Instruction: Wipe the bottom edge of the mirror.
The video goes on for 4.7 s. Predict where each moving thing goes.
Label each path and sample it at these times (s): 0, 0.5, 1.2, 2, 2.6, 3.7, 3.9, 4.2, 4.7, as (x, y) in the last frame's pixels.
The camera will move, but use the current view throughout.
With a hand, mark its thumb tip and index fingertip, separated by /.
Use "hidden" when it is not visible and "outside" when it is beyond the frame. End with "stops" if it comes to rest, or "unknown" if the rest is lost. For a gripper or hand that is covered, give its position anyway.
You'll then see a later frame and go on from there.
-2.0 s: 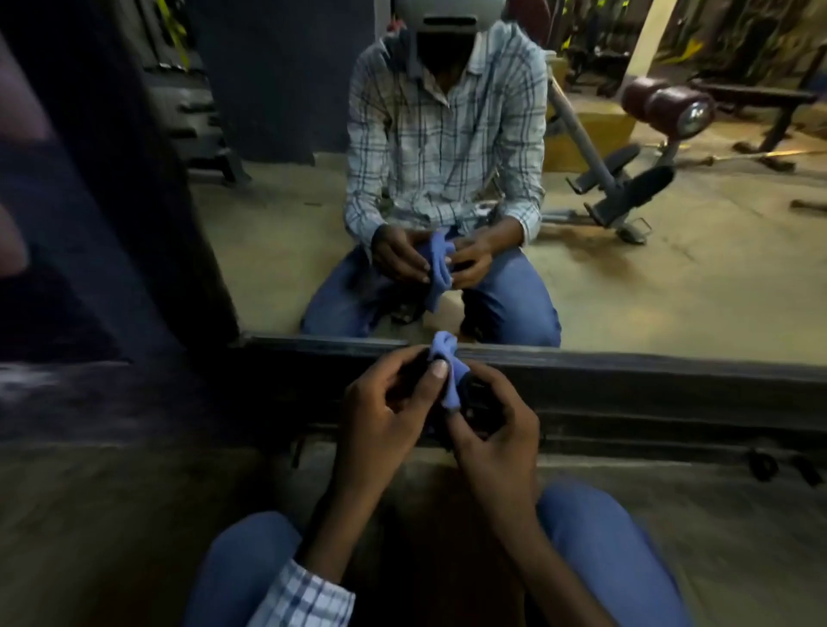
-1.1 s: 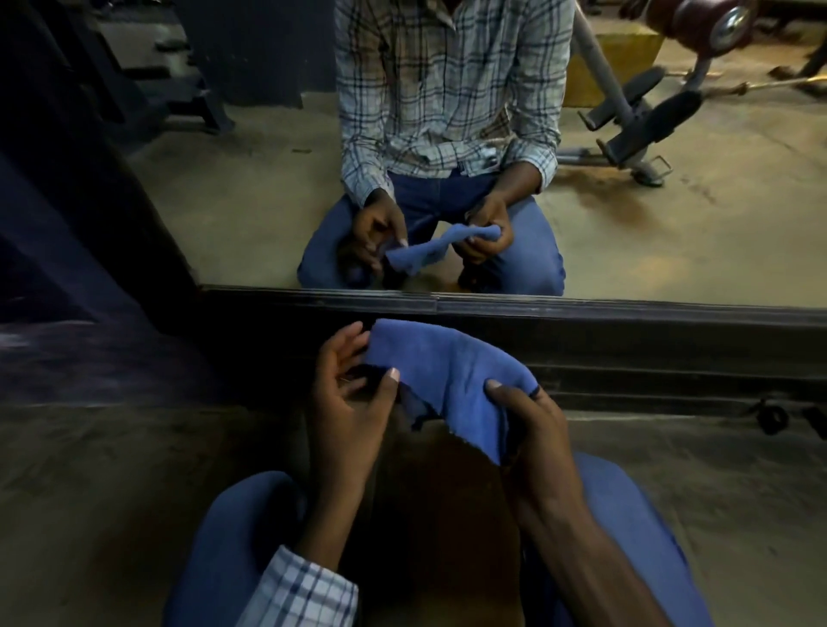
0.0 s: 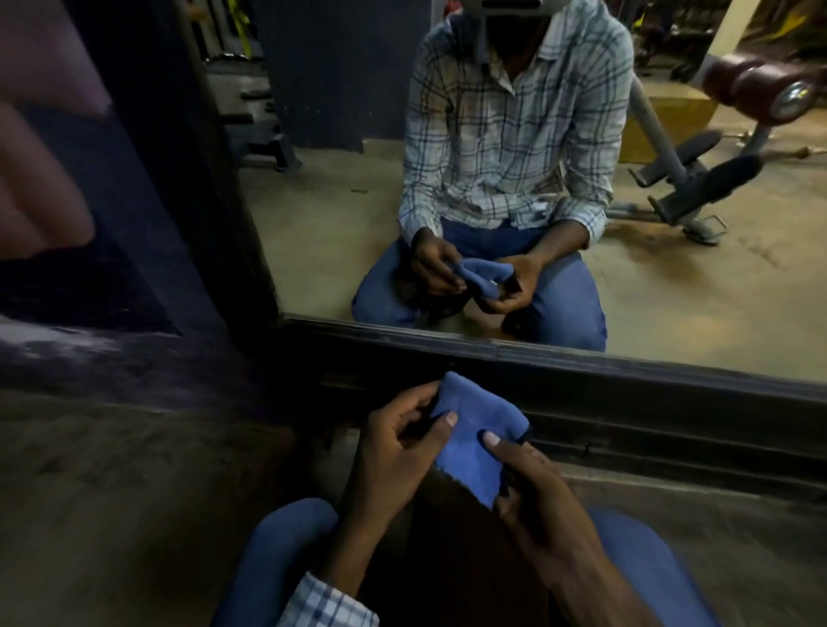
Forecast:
blue cleaning cloth: (474, 430) (348, 159) (264, 221) (348, 304) (487, 321) (437, 282) (655, 235) (520, 253) (549, 283)
left hand: (452, 414)/(443, 384) (240, 287)/(192, 188) (250, 307)/(183, 181) (294, 278)/(265, 198) (312, 291)/(292, 206) (355, 315)/(347, 210) (390, 307)/(388, 204) (417, 314)/(422, 212) (463, 309)/(480, 201)
right hand: (477, 448)/(473, 442) (352, 203)/(381, 148) (278, 240)/(276, 231) (352, 337)/(338, 311) (476, 336)/(492, 314) (452, 312)/(451, 282) (630, 265)/(668, 247) (517, 286)/(526, 241) (541, 312)/(540, 282)

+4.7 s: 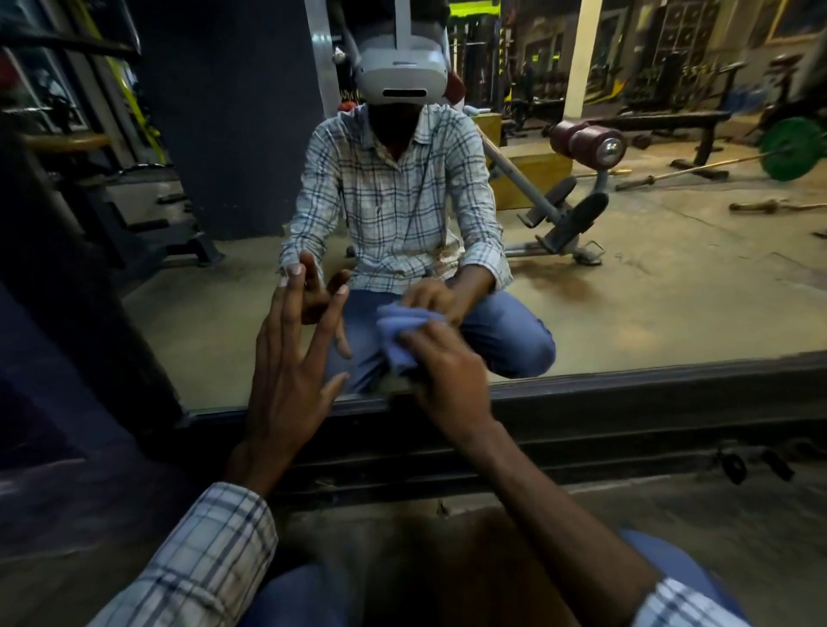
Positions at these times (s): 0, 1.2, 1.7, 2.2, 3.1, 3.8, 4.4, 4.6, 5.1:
blue cleaning cloth: (404, 336) (577, 320) (568, 305) (545, 291) (517, 275) (549, 358) (698, 265) (660, 289) (797, 230)
left hand: (345, 372)/(328, 284) (405, 389)/(383, 303) (410, 382)/(377, 305) (410, 381)/(380, 303) (408, 381)/(385, 305) (466, 379)/(453, 303) (537, 368)/(519, 284) (549, 366)/(526, 287) (636, 348)/(655, 252)
right hand: (402, 362)/(398, 337) (556, 335)/(579, 319) (556, 323)/(573, 299) (534, 315)/(547, 285) (515, 296)/(520, 272) (549, 377)/(544, 352) (699, 287)/(705, 259) (652, 315)/(656, 284) (788, 256)/(806, 222)

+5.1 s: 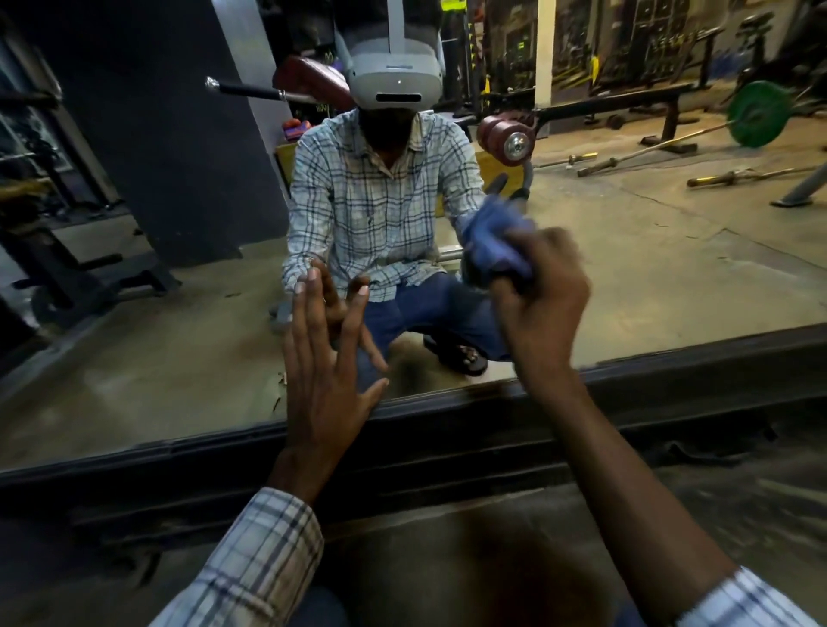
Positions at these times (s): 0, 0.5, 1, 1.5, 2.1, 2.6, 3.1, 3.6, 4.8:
blue cleaning cloth: (500, 246) (448, 389) (508, 299) (557, 274) (576, 257) (635, 274) (661, 317) (724, 305) outside
left hand: (392, 377)/(352, 284) (406, 379)/(366, 288) (430, 369)/(373, 281) (425, 373)/(372, 282) (421, 375)/(374, 288) (454, 383)/(416, 291) (589, 363)/(595, 271) (684, 327)/(675, 246) (788, 292)/(786, 207)
right hand: (500, 273)/(505, 237) (446, 419)/(443, 388) (507, 319)/(508, 297) (566, 296)/(561, 267) (573, 281)/(577, 249) (634, 295)/(634, 273) (662, 338)/(659, 320) (725, 324)/(726, 301) outside

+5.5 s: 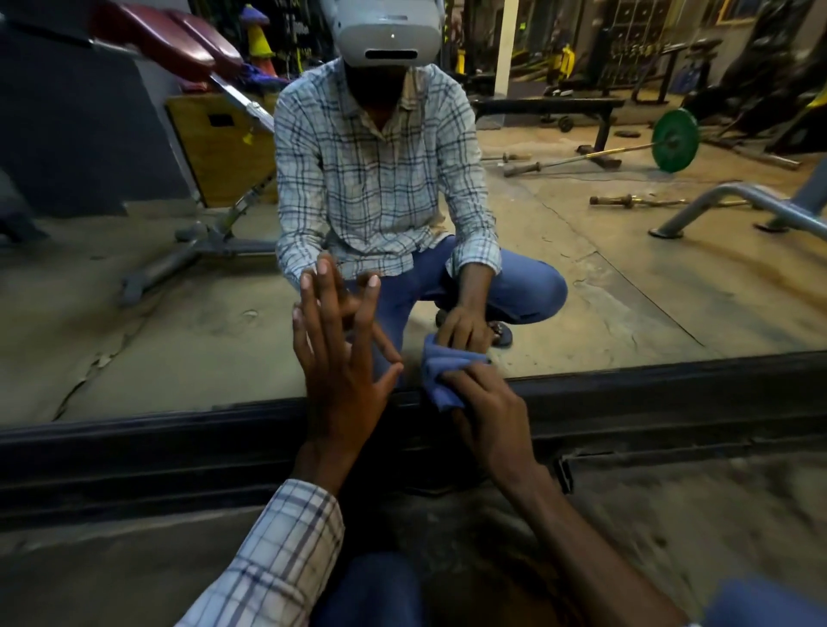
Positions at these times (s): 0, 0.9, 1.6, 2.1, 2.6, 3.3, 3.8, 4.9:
blue cleaning cloth: (447, 378) (552, 318) (581, 351) (583, 370) (587, 370) (696, 346) (654, 299) (821, 246)
left hand: (405, 363)/(365, 277) (481, 377)/(444, 285) (542, 360)/(531, 279) (542, 363)/(525, 280) (547, 360)/(517, 284) (566, 359)/(527, 284) (564, 360)/(529, 284) (654, 359)/(679, 266)
right hand: (443, 391)/(443, 375) (549, 338)/(549, 312) (571, 370)/(570, 348) (573, 390)/(582, 376) (584, 392)/(583, 368) (676, 364)/(695, 349) (649, 307)/(658, 293) (812, 272)/outside

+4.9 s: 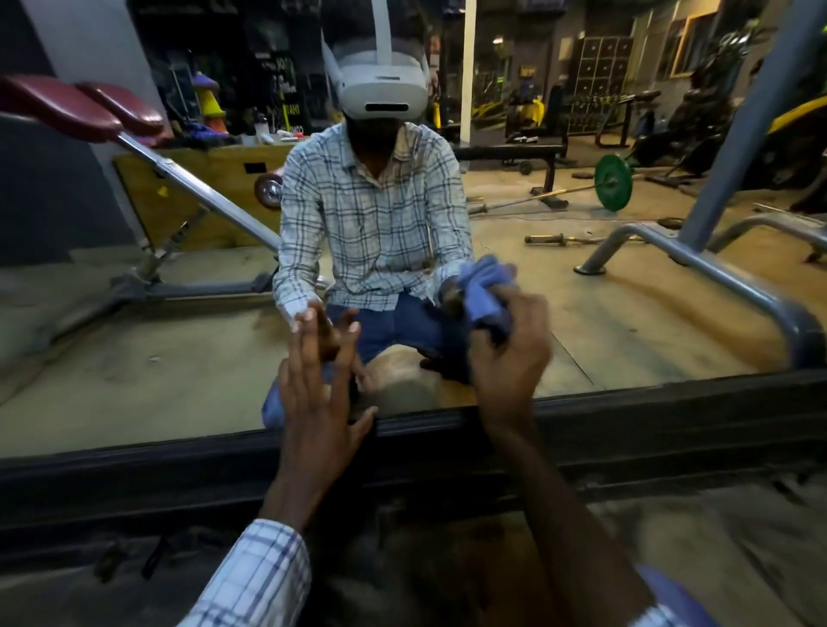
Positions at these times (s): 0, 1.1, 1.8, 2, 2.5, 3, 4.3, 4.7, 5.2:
blue cleaning cloth: (486, 297) (560, 359) (594, 365) (598, 364) (598, 360) (596, 360) (735, 321) (739, 342) outside
left hand: (374, 409)/(344, 320) (447, 401)/(424, 322) (530, 396)/(531, 307) (532, 400)/(533, 306) (533, 397)/(523, 311) (524, 379)/(525, 315) (593, 384)/(588, 306) (638, 372)/(652, 296) (690, 371)/(691, 298)
right hand: (483, 322)/(492, 294) (564, 373)/(560, 358) (585, 388)/(588, 359) (588, 382)/(591, 356) (591, 373)/(590, 358) (589, 380)/(590, 359) (730, 334)/(744, 320) (745, 355)/(744, 339) outside

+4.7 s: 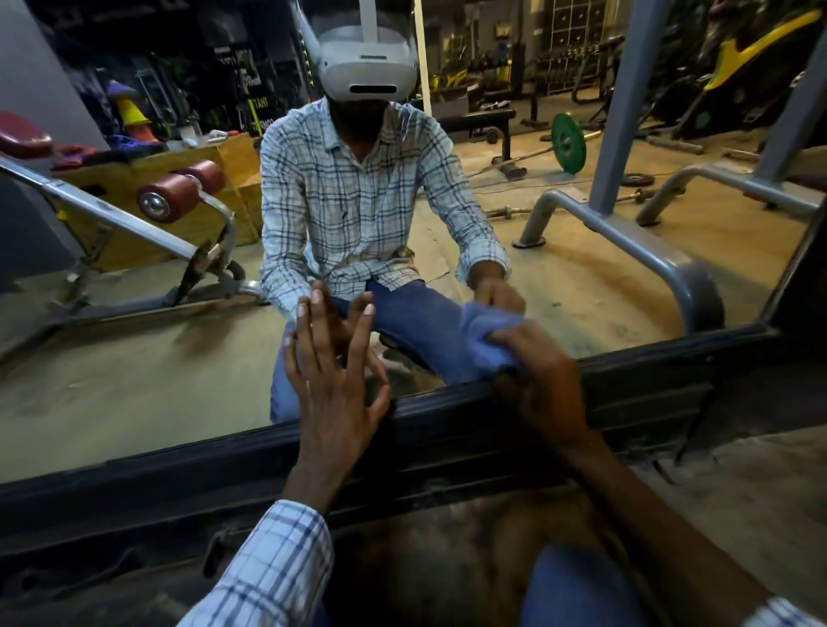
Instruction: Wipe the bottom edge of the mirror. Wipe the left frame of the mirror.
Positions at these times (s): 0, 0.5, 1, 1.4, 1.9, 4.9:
blue cleaning cloth: (488, 340) (609, 290) (632, 283) (692, 284) (736, 286) hidden
left hand: (387, 383)/(357, 304) (452, 375)/(419, 298) (503, 374)/(496, 292) (572, 361)/(573, 277) (577, 357)/(587, 274) unknown
right hand: (495, 355)/(492, 336) (598, 305)/(611, 289) (617, 301)/(639, 276) (681, 307)/(696, 281) (734, 312)/(747, 281) unknown

